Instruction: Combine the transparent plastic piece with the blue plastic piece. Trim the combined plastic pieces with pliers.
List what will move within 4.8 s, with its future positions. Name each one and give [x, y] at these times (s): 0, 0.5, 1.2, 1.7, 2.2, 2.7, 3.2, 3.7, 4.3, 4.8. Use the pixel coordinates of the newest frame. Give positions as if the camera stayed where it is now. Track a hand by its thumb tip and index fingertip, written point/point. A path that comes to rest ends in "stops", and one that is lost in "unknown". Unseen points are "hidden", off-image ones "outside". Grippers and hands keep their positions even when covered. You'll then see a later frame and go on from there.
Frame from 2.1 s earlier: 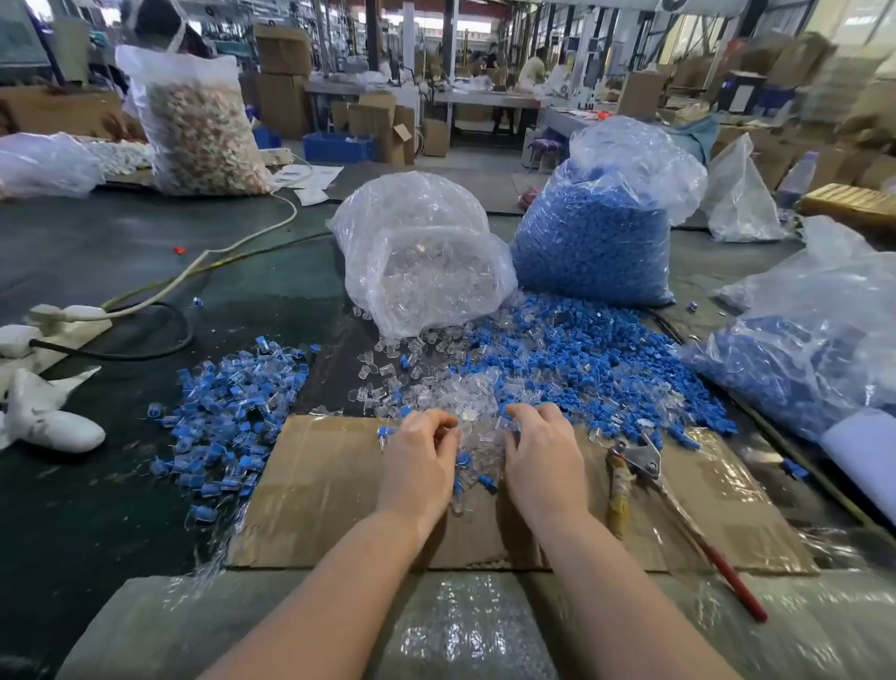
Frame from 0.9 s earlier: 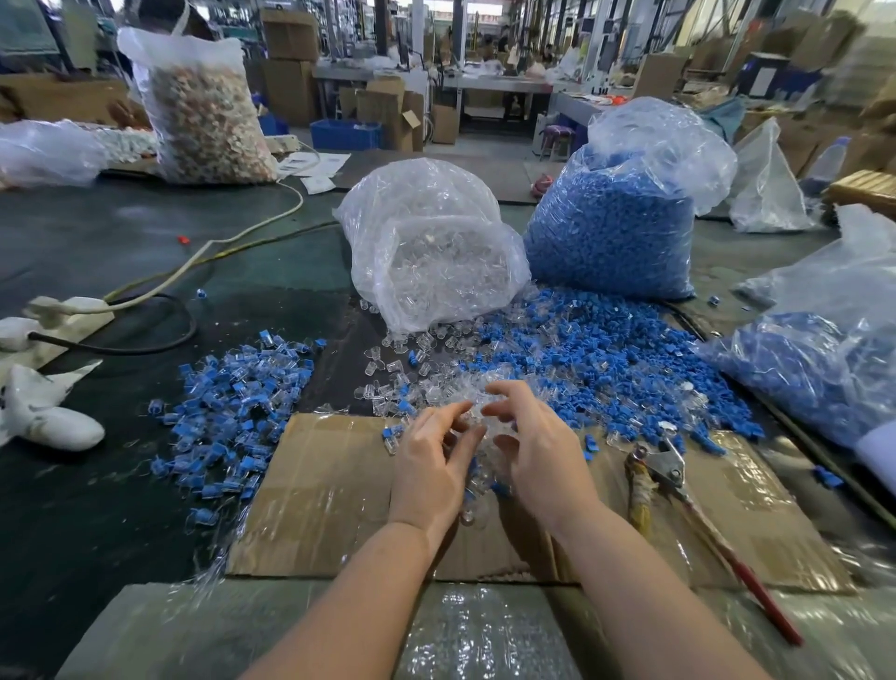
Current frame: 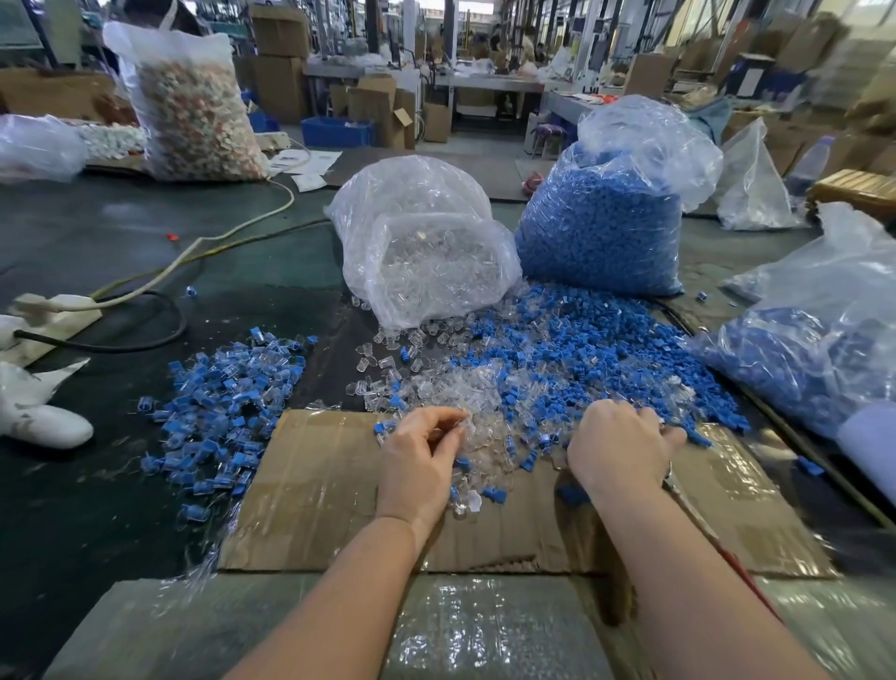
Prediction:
pliers with red and taped handles: [675, 494] [675, 494] [675, 494] [675, 494] [675, 494] [675, 494] [675, 494] [659, 492] [535, 469] [533, 460]
small transparent plastic piece: [463, 422] [463, 424] [465, 425] [464, 428] [469, 431] [466, 428] [466, 428] [467, 428] [459, 409] [462, 403]
small blue plastic piece: hidden hidden [550, 422] [476, 427] [475, 431] [472, 429] [472, 429] [473, 429] [465, 409] [468, 403]
left hand: [464, 429]/[466, 413] [462, 432]/[467, 417] [465, 432]/[470, 420] [464, 429]/[471, 420] [468, 432]/[473, 424] [466, 428]/[472, 418] [467, 430]/[471, 418] [467, 432]/[471, 420] [458, 411]/[461, 402] [458, 405]/[463, 398]
right hand: [589, 430]/[589, 429] [572, 421]/[579, 434] [551, 404]/[559, 409] [480, 426]/[481, 420] [471, 426]/[475, 425] [471, 427]/[466, 421] [595, 465]/[666, 440] [635, 494]/[668, 494] [518, 478]/[517, 466] [520, 489]/[511, 481]

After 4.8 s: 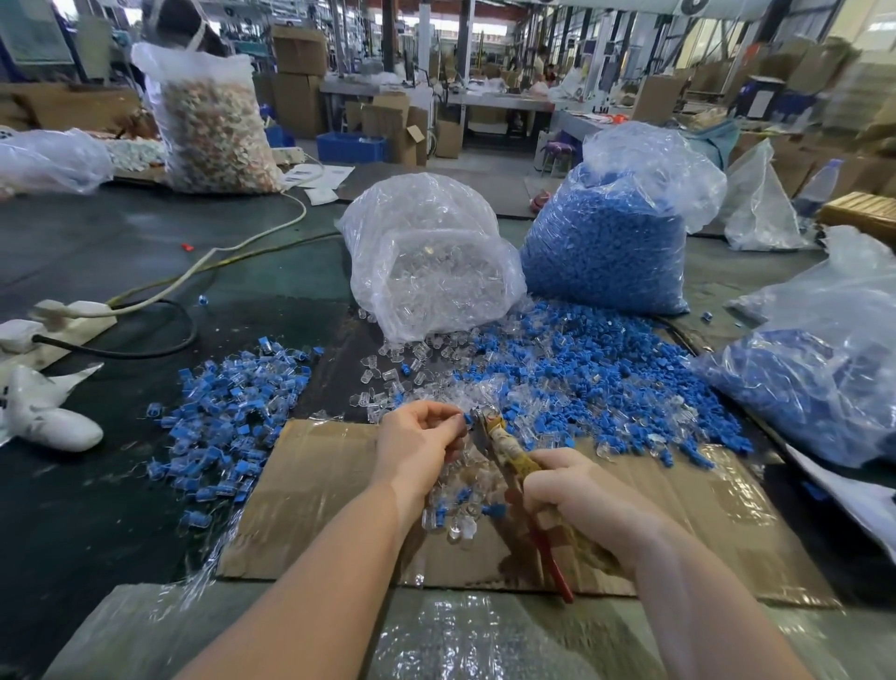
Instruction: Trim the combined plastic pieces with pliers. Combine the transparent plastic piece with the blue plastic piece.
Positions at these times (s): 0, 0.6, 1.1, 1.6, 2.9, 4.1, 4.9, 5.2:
pliers with red and taped handles: [526, 477] [527, 480] [550, 468] [633, 469] [639, 475] stops
small transparent plastic piece: [462, 418] [462, 419] [425, 407] hidden [285, 435] stops
small blue plastic piece: [468, 418] [468, 419] [430, 406] hidden [295, 437] stops
small transparent plastic piece: hidden hidden hidden hidden hidden [505, 459] [467, 463] [466, 460]
small blue plastic piece: hidden hidden hidden hidden hidden [531, 447] [506, 463] [498, 458]
left hand: [458, 419]/[463, 413] [456, 423]/[461, 418] [418, 408]/[425, 399] [295, 416]/[293, 404] [504, 471]/[486, 391] [505, 458]/[512, 442] [466, 460]/[481, 466] [463, 452]/[478, 454]
right hand: [517, 505]/[508, 497] [514, 501]/[504, 493] [534, 493]/[528, 473] [602, 459]/[634, 441] [528, 454]/[520, 453] [538, 453]/[533, 439] [514, 465]/[504, 458] [507, 450]/[500, 447]

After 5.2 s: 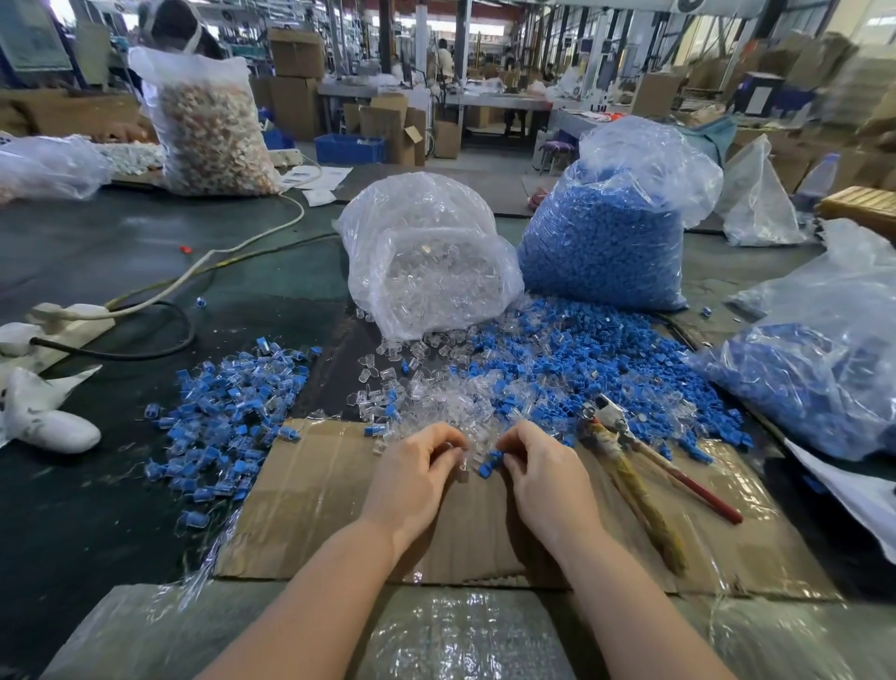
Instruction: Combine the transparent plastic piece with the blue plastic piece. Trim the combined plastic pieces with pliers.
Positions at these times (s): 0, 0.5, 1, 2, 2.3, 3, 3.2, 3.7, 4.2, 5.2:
pliers with red and taped handles: [637, 468] [637, 468] [637, 468] [637, 468] [637, 468] [637, 468] [637, 468] [634, 461] [541, 444] [514, 470]
small transparent plastic piece: [463, 456] [469, 442] [466, 449] [471, 450] [473, 448] [470, 451] [469, 453] [467, 449] [448, 419] [445, 416]
small blue plastic piece: [496, 454] [494, 444] [484, 450] [481, 451] [480, 450] [477, 452] [477, 454] [473, 451] [455, 420] [451, 416]
left hand: [460, 448]/[475, 450] [469, 444]/[478, 437] [462, 457]/[469, 437] [470, 453]/[483, 442] [475, 454]/[486, 445] [471, 452]/[478, 446] [471, 454]/[476, 447] [468, 448]/[474, 443] [449, 422]/[450, 415] [442, 418]/[445, 412]
right hand: [505, 445]/[497, 443] [504, 447]/[498, 441] [491, 454]/[493, 457] [483, 457]/[493, 463] [486, 461]/[488, 459] [477, 460]/[484, 462] [478, 464]/[486, 465] [605, 461]/[674, 439] [516, 436]/[534, 466] [519, 493]/[506, 490]

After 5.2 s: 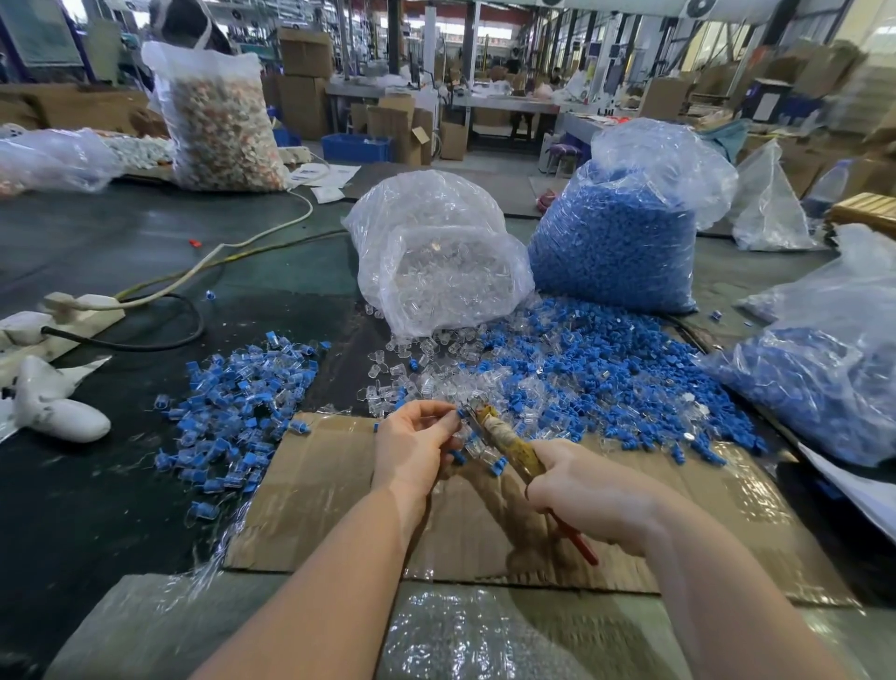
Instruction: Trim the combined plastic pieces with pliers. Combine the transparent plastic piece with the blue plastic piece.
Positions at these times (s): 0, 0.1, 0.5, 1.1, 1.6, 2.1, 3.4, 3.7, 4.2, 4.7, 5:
pliers with red and taped handles: [529, 467] [528, 467] [523, 470] [519, 471] [524, 473] [602, 450] [618, 457] stops
small transparent plastic piece: [458, 412] [458, 413] [458, 414] [453, 413] [458, 413] [437, 412] [348, 410] stops
small blue plastic piece: [463, 412] [464, 413] [463, 414] [457, 414] [463, 415] [444, 413] [358, 413] stops
left hand: [454, 415]/[457, 408] [454, 414]/[457, 409] [455, 419]/[458, 412] [451, 415]/[455, 406] [453, 415]/[457, 410] [431, 415]/[438, 401] [489, 441]/[488, 416] [480, 443]/[481, 429] [477, 446]/[477, 439] [475, 446]/[486, 427] [471, 441]/[484, 420]
right hand: [534, 491]/[521, 487] [532, 489]/[523, 486] [526, 488]/[511, 489] [484, 499]/[486, 460] [499, 498]/[510, 427] [569, 448]/[609, 412] [488, 452]/[495, 445] [513, 454]/[496, 434] [517, 451]/[504, 430] [506, 461]/[502, 451] [498, 456]/[493, 452]

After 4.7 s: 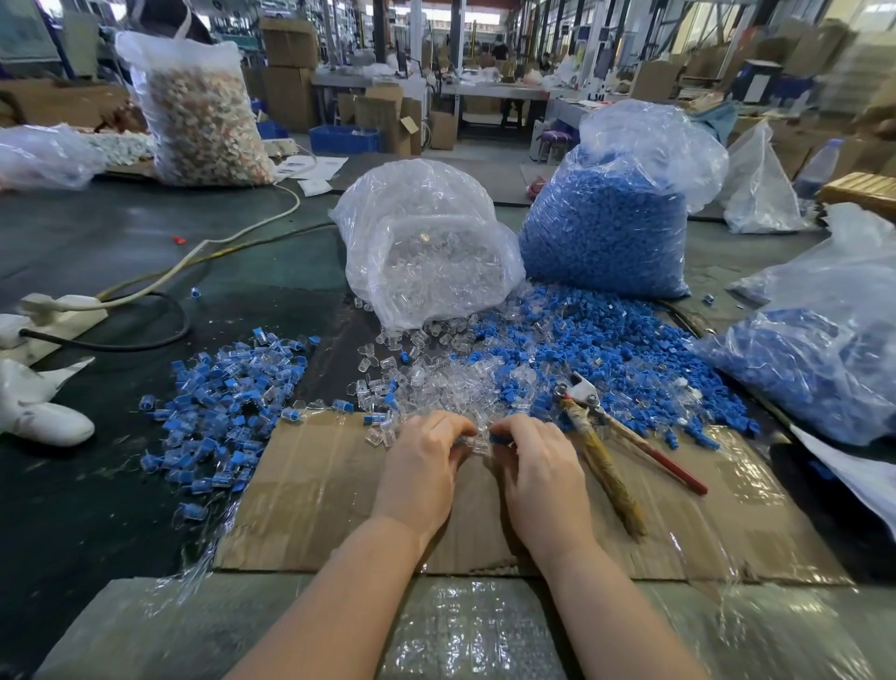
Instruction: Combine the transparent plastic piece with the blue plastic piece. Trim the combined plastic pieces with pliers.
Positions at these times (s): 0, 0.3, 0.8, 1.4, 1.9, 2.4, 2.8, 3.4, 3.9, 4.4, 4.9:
pliers with red and taped handles: [610, 443] [610, 443] [610, 443] [610, 443] [610, 443] [610, 443] [610, 443] [610, 443] [599, 436] [553, 418] [510, 447]
small transparent plastic piece: [473, 440] [468, 433] [444, 425] [473, 439] [472, 444] [474, 447] [472, 443] [473, 444] [470, 438] [455, 406] [440, 392]
small blue plastic piece: hidden hidden hidden [490, 439] [486, 441] [483, 447] [482, 444] [482, 447] [477, 441] [460, 405] [446, 392]
left hand: [468, 437]/[478, 418] [463, 432]/[476, 411] [442, 419]/[435, 419] [469, 441]/[478, 428] [471, 445]/[480, 438] [473, 447]/[487, 433] [470, 449]/[485, 438] [474, 448]/[480, 440] [470, 441]/[476, 435] [454, 409]/[458, 400] [437, 394]/[441, 388]
right hand: [499, 451]/[494, 442] [490, 447]/[485, 442] [484, 473]/[462, 462] [512, 454]/[494, 432] [487, 450]/[496, 458] [480, 453]/[492, 460] [481, 455]/[489, 456] [478, 456]/[474, 442] [581, 435]/[641, 416] [532, 413]/[546, 444] [497, 428]/[502, 469]

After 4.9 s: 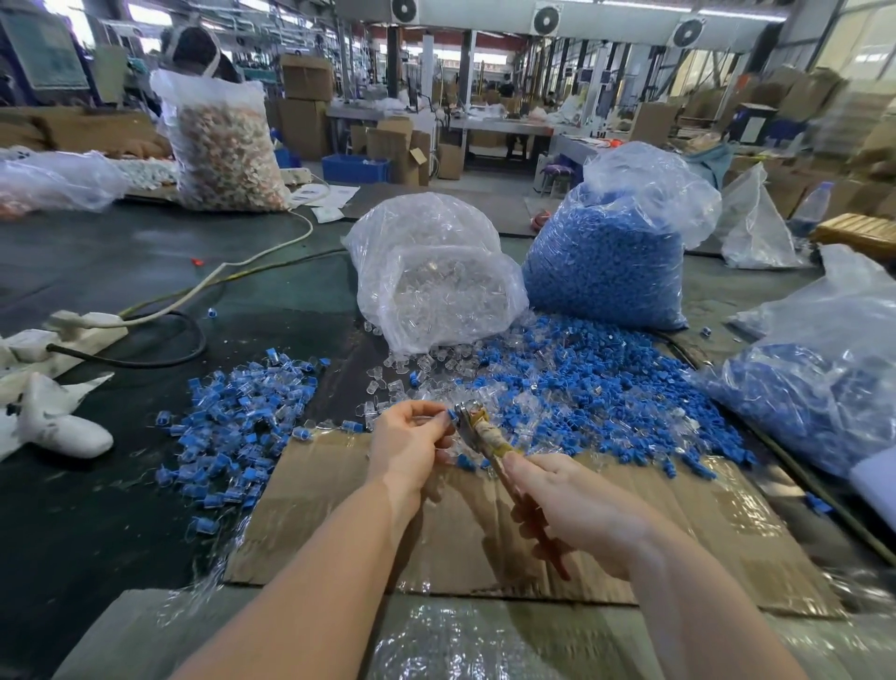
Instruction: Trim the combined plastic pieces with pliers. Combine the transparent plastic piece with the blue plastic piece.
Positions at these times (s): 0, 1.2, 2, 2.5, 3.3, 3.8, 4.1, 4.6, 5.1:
pliers with red and taped handles: [512, 470] [519, 474] [518, 475] [525, 468] [593, 454] [603, 464] stops
small transparent plastic piece: [447, 415] [449, 417] [449, 416] [446, 409] [370, 424] [323, 433] stops
small blue plastic piece: [452, 415] [454, 417] [455, 416] [452, 408] [378, 424] [333, 435] stops
left hand: [442, 417]/[447, 411] [444, 424]/[446, 417] [445, 421]/[446, 411] [441, 415]/[443, 406] [395, 418]/[392, 403] [479, 451]/[482, 423] [479, 457]/[483, 436] [488, 465]/[491, 448] [485, 477]/[497, 446]
right hand: [500, 451]/[505, 491] [512, 501]/[487, 485] [515, 504]/[504, 501] [521, 492]/[499, 482] [572, 453]/[611, 424] [490, 458]/[479, 442] [495, 464]/[486, 452] [498, 471]/[497, 460] [496, 479]/[495, 463]

